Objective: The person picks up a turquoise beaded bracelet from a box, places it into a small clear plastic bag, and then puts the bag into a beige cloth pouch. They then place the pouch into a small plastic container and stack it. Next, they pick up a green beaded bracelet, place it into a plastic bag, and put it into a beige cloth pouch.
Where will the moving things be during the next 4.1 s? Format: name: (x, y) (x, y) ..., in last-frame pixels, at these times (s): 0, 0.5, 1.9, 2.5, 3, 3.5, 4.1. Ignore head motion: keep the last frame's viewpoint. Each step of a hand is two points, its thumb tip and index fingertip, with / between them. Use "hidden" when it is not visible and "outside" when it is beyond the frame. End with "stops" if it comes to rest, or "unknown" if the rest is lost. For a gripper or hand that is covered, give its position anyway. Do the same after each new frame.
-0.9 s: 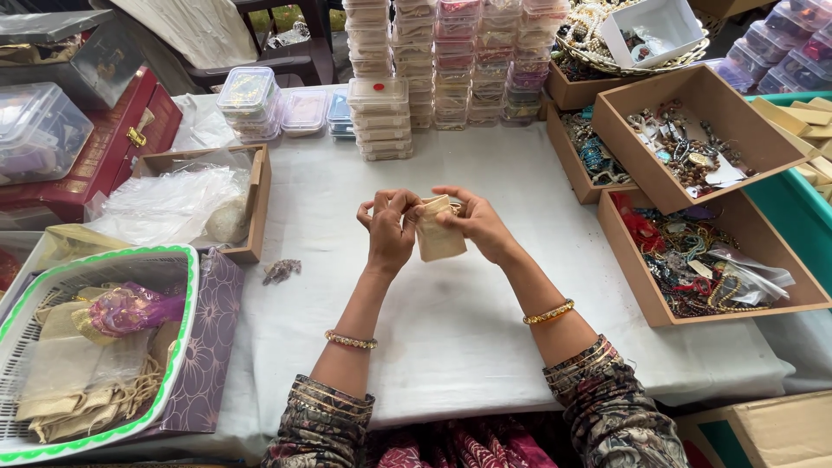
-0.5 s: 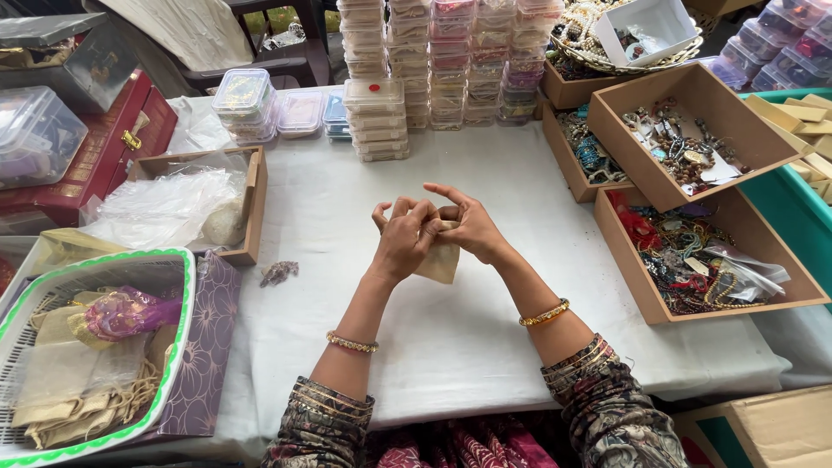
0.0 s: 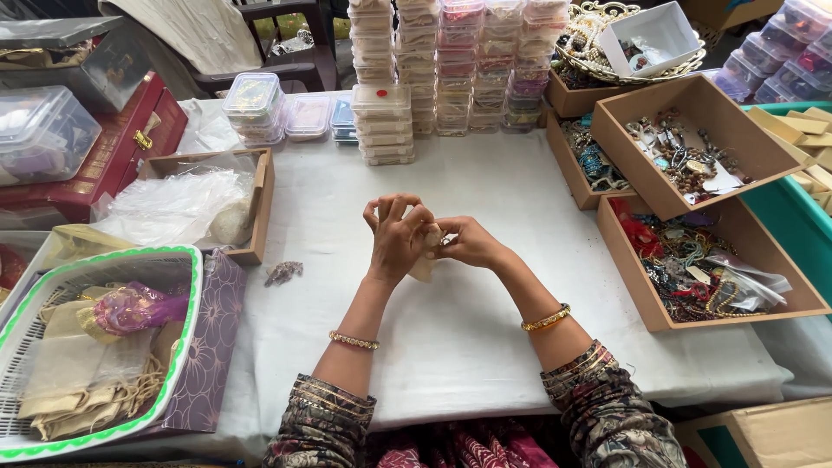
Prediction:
beige cloth pouch: (425, 255) (425, 237) (434, 224) (433, 226) (417, 245) stops
left hand: (430, 223)/(428, 223) (426, 224)/(424, 222) (429, 227)/(429, 215) (428, 224)/(424, 219) (413, 252)/(410, 248) (404, 251)/(405, 220) (418, 248)/(413, 215)
right hand: (430, 254)/(422, 236) (431, 243)/(432, 227) (439, 221)/(451, 204) (432, 231)/(435, 214) (432, 247)/(429, 240) (418, 254)/(419, 234) (423, 243)/(424, 213)

